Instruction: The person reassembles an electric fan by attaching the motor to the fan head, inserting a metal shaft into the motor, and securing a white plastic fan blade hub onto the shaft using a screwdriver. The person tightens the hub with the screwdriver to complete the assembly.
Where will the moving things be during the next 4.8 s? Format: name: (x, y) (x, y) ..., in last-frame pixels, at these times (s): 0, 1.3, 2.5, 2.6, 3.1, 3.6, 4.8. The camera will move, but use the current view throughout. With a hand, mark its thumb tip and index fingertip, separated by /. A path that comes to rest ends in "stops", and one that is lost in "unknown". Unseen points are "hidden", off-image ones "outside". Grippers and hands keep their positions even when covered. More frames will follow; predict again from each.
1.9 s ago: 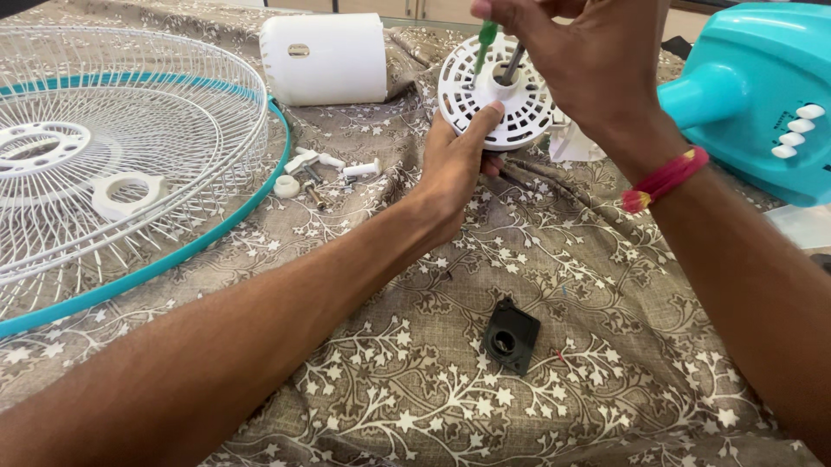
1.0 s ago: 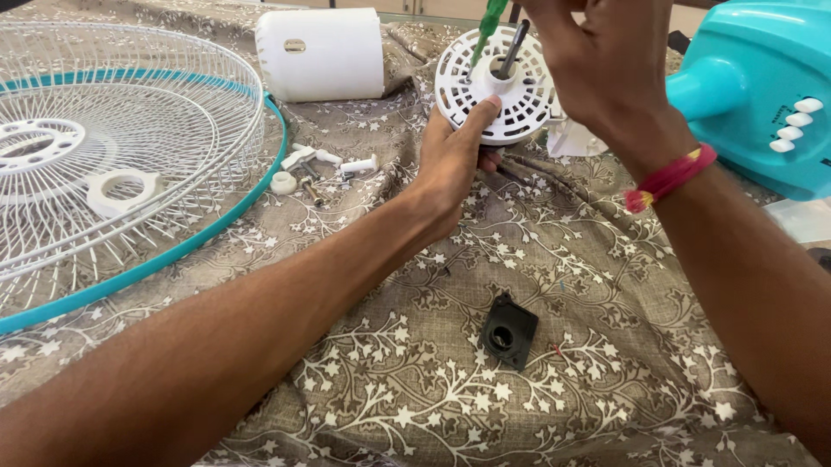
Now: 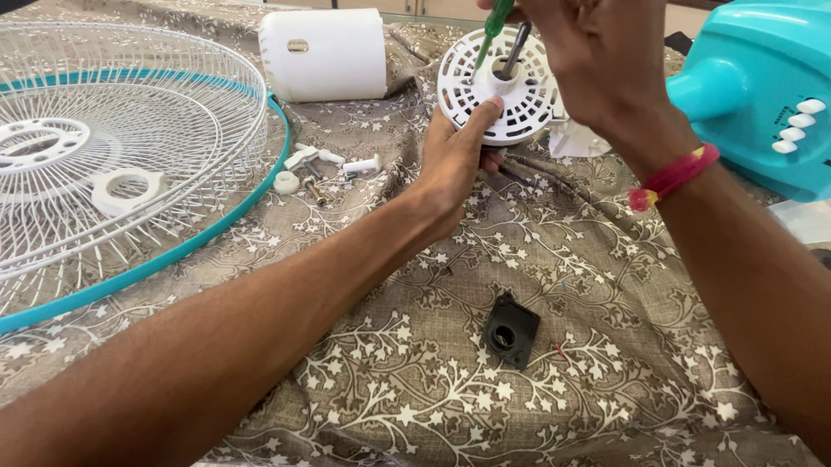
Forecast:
green screwdriver: hidden (488, 31) (569, 48) (581, 105) (506, 253) (510, 248) (510, 248)
left hand: (495, 107)/(489, 115) (496, 109)/(487, 111) (495, 110)/(483, 112) (493, 110)/(481, 111) (490, 112)/(478, 113) (483, 145)/(480, 147) (488, 125)/(484, 125)

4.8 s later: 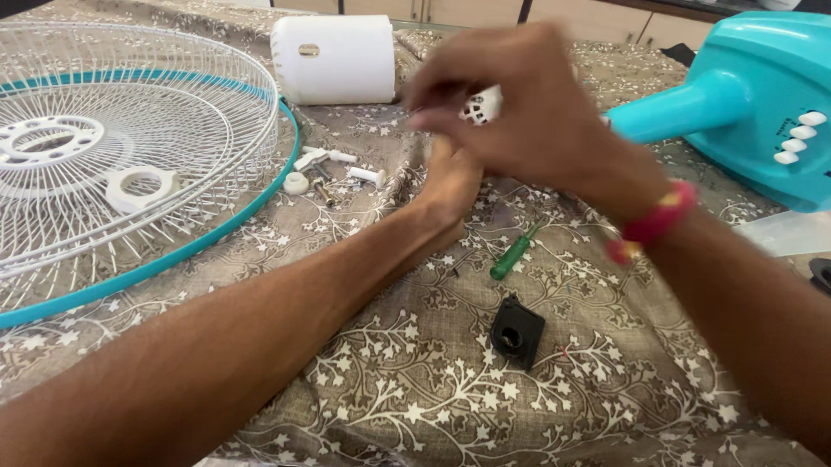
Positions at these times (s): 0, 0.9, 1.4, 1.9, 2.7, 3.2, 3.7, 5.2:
fan motor head with round white slotted cover: (488, 104) (504, 102) stops
small metal screw: hidden (573, 83) (540, 100) stops
left hand: (493, 134)/(489, 133) (497, 123)/(498, 126) (508, 126)/(502, 120) stops
right hand: (417, 119)/(421, 103) (577, 87)/(580, 80) (548, 106)/(553, 90) (546, 110)/(545, 100) (546, 107)/(548, 104) (538, 115)/(546, 86) (549, 109)/(548, 97) (546, 157)/(549, 143)

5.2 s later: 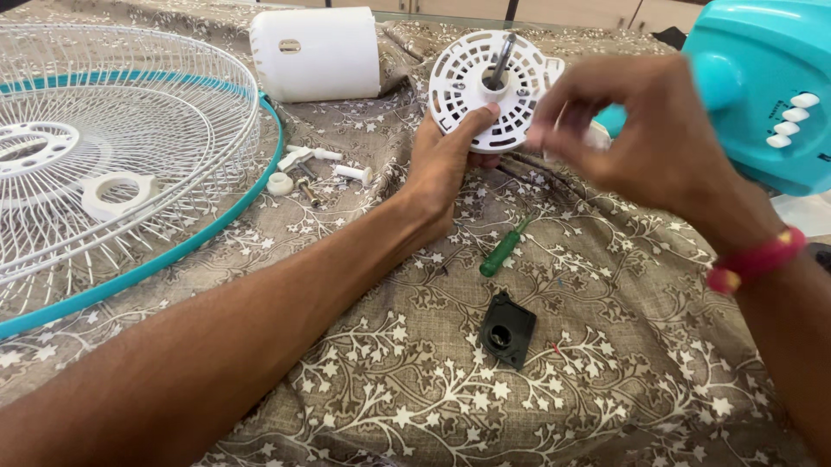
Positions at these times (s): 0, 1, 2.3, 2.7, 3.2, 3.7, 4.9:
green screwdriver: (504, 248) (603, 37) (576, 34) (581, 44) (573, 37) (576, 39) (567, 48)
right hand: (533, 148)/(535, 134) (639, 8)/(611, 5) (566, 38)/(576, 9) (613, 18)/(612, 14) (601, 17)/(599, 10) (611, 26)/(620, 6) (590, 27)/(598, 27)

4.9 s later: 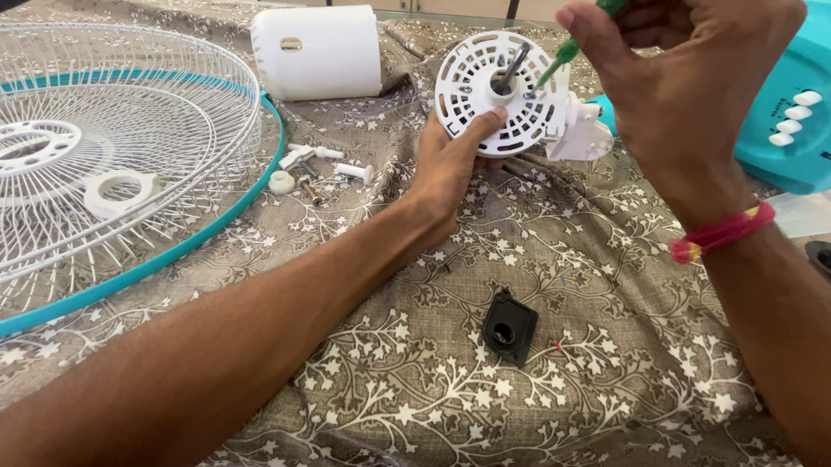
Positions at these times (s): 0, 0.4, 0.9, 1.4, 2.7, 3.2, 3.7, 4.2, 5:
green screwdriver: (573, 45) (581, 37) (575, 44) (576, 47) (632, 43) (532, 266) stops
fan motor head with round white slotted cover: (496, 93) (497, 93) (497, 94) (497, 93) (496, 92) (502, 95) (497, 67) (494, 88) (513, 64)
left hand: (500, 118)/(482, 108) (498, 117)/(484, 109) (499, 118)/(485, 109) (497, 116)/(485, 109) (464, 109)/(475, 112) (490, 118)/(478, 103) (482, 126)/(475, 122) (460, 151)/(463, 147) (476, 132)/(475, 136)
right hand: (597, 24)/(605, 24) (616, 10)/outside (591, 29)/(603, 4) (587, 25)/(583, 4) outside/(658, 17) (496, 259)/(481, 243) (429, 163)/(418, 156) (349, 162)/(333, 168) (354, 94)/(356, 91)

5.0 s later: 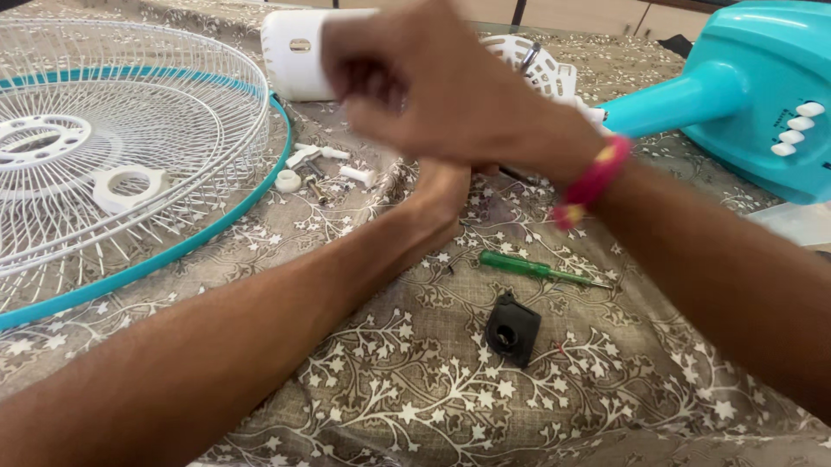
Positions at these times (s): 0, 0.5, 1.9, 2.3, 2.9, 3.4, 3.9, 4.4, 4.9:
fan motor head with round white slotted cover: (519, 70) (500, 96) (502, 95) (500, 95) (502, 93) stops
left hand: (483, 137)/(481, 141) (490, 111)/(479, 109) (488, 114)/(486, 119) (487, 112)/(485, 119) (489, 113)/(490, 118) (485, 111)/(488, 117) (483, 109)/(484, 110) (485, 110)/(488, 111) (490, 110)/(477, 107)

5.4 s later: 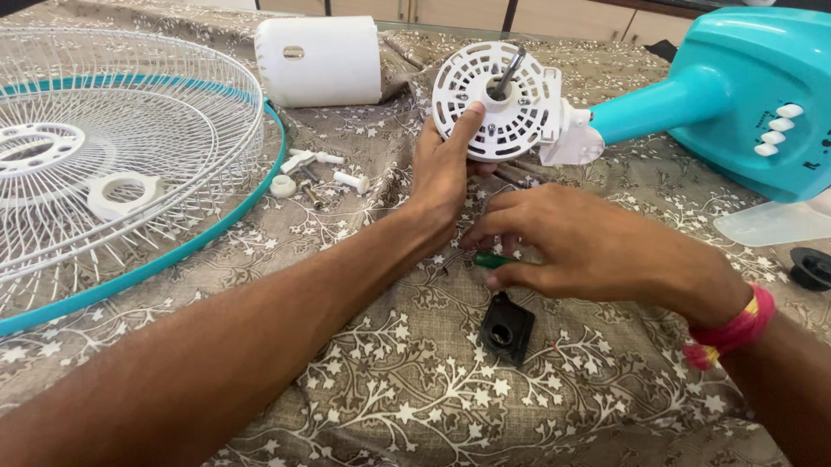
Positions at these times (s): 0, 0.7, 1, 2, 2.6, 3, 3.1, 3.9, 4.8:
green screwdriver: (509, 265) (601, 93) (585, 92) (561, 93) (561, 104) (565, 107) (563, 108) (612, 137) (627, 180)
fan motor head with round white slotted cover: (492, 101) (494, 100) (494, 100) (498, 102) (499, 99) (501, 100) (502, 100) (514, 107) (537, 130)
small metal screw: (492, 130) (492, 130) (495, 129) (501, 131) (501, 127) (505, 130) (504, 131) (521, 137) (548, 166)
left hand: (475, 110)/(471, 117) (474, 110)/(471, 112) (475, 109)/(474, 115) (480, 110)/(480, 115) (482, 109)/(476, 111) (486, 111)/(478, 106) (485, 112)/(475, 106) (507, 118)/(463, 114) (540, 140)/(479, 125)
right hand: (493, 287)/(477, 256) (618, 74)/(628, 58) (604, 78)/(604, 56) (561, 88)/(567, 28) (533, 96)/(556, 58) (552, 100)/(560, 80) (556, 99)/(565, 87) (608, 127)/(624, 136) (633, 178)/(639, 169)

